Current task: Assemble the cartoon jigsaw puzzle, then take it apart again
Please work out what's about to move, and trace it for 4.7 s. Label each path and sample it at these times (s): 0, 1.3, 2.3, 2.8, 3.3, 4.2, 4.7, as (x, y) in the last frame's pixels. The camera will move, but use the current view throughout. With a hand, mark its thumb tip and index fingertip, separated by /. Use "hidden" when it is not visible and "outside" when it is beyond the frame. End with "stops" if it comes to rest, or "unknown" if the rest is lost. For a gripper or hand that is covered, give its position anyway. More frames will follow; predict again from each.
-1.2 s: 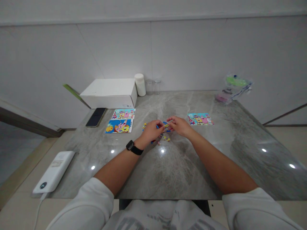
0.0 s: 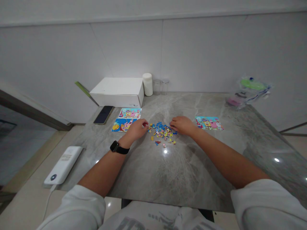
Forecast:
blue and yellow jigsaw pieces: (162, 132) (164, 132) (163, 128) (160, 117) (160, 119) (160, 116) (160, 114)
left hand: (147, 126)/(147, 125) (160, 127)/(159, 123) (158, 132)/(161, 126) (158, 132)/(160, 130) (159, 158)/(160, 159) (153, 128)/(156, 127) (158, 123)/(161, 122)
right hand: (171, 127)/(171, 127) (170, 127)/(170, 126) (167, 133)/(165, 128) (172, 127)/(169, 122) (169, 156)/(166, 156) (175, 125)/(170, 124) (169, 121)/(166, 120)

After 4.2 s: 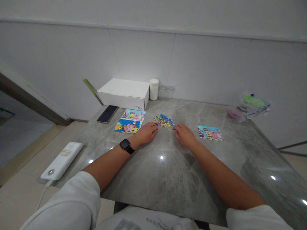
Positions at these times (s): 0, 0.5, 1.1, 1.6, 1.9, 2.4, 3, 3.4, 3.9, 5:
light blue and pink cartoon jigsaw puzzle: (210, 134) (210, 134) (210, 134) (208, 132) (186, 138) (168, 143) (167, 152) (167, 156) (167, 155) (168, 161)
left hand: (156, 132)/(159, 132) (161, 128)/(163, 127) (157, 133)/(159, 131) (170, 140)/(173, 138) (173, 138)/(175, 135) (156, 133)/(158, 128) (162, 145)/(161, 142) (163, 146)/(164, 143) (165, 153)/(164, 144) (166, 156)/(165, 152)
right hand: (177, 132)/(173, 130) (172, 127)/(168, 126) (194, 128)/(189, 127) (219, 134)/(217, 131) (194, 143)/(193, 140) (177, 139)/(176, 136) (177, 147)/(175, 144) (176, 148)/(173, 148) (173, 144)/(172, 140) (172, 150)/(170, 149)

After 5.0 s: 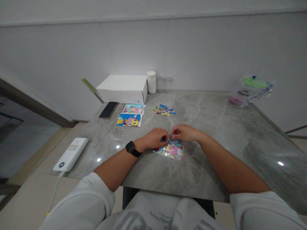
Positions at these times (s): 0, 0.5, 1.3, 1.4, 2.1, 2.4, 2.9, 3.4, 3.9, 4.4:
light blue and pink cartoon jigsaw puzzle: (170, 149) (169, 149) (169, 149) (169, 150) (169, 148) (170, 147) (168, 142) (167, 142) stops
left hand: (168, 144)/(167, 141) (161, 143)/(161, 137) (159, 150)/(162, 142) (159, 149)/(161, 143) (162, 141)/(163, 140) (166, 140)/(168, 139) (166, 136)/(167, 133) (161, 134)/(161, 132) (152, 134)/(157, 132) (161, 133)/(160, 134)
right hand: (174, 138)/(172, 137) (167, 143)/(166, 139) (177, 150)/(172, 141) (177, 149)/(173, 141) (180, 149)/(180, 146) (174, 147)/(173, 143) (172, 140)/(170, 138) (167, 138)/(168, 139) (167, 136)/(166, 136) (164, 132)/(164, 132)

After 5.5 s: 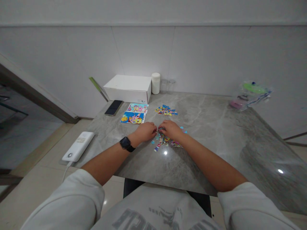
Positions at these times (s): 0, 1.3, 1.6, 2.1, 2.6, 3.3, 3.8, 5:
light blue and pink cartoon jigsaw puzzle: (167, 141) (168, 141) (169, 141) (165, 141) (170, 141) (174, 138) (181, 139) (174, 140)
left hand: (156, 133)/(155, 133) (160, 139)/(159, 140) (154, 135)/(152, 137) (158, 139)/(157, 140) (165, 137)/(164, 138) (166, 142)/(165, 144) (179, 146)/(178, 138) (173, 131)/(172, 128)
right hand: (160, 131)/(159, 130) (166, 136)/(164, 136) (170, 130)/(168, 129) (168, 143)/(166, 141) (168, 134)/(167, 133) (181, 148)/(179, 140) (185, 145)/(183, 137) (173, 132)/(173, 132)

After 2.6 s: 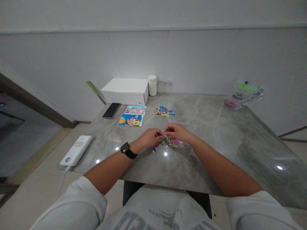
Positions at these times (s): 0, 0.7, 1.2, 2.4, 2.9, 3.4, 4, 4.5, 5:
light blue and pink cartoon jigsaw puzzle: (167, 141) (171, 138) (178, 139) (171, 140) (172, 138) (177, 139) (181, 139) (172, 139) (172, 139)
left hand: (163, 137)/(162, 138) (164, 142)/(163, 144) (177, 145)/(175, 138) (171, 131)/(169, 128) (164, 134)/(167, 131) (175, 139)/(175, 135) (184, 141)/(183, 138) (172, 133)/(171, 133) (174, 135)/(172, 133)
right hand: (165, 134)/(165, 134) (179, 147)/(176, 140) (182, 145)/(181, 137) (170, 132)/(170, 132) (177, 131)/(176, 131) (186, 146)/(182, 139) (187, 141)/(186, 137) (177, 136)/(178, 135) (176, 135)/(176, 138)

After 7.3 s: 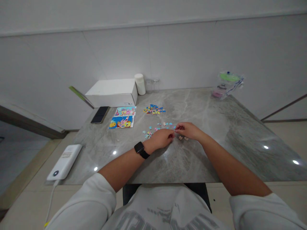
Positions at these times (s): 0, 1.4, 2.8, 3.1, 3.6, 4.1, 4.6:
light blue and pink cartoon jigsaw puzzle: (165, 130) (159, 132) (162, 134) (162, 133) (161, 133) (161, 135) (164, 135)
left hand: (172, 140)/(173, 139) (147, 146)/(149, 146) (150, 140)/(151, 134) (151, 134)/(153, 128) (145, 133)/(148, 129) (152, 138)/(153, 138) (154, 133)/(157, 130)
right hand: (174, 133)/(176, 133) (154, 147)/(153, 147) (181, 139)/(177, 134) (174, 130)/(171, 127) (172, 124)/(168, 122) (162, 127)/(159, 129) (176, 131)/(173, 131)

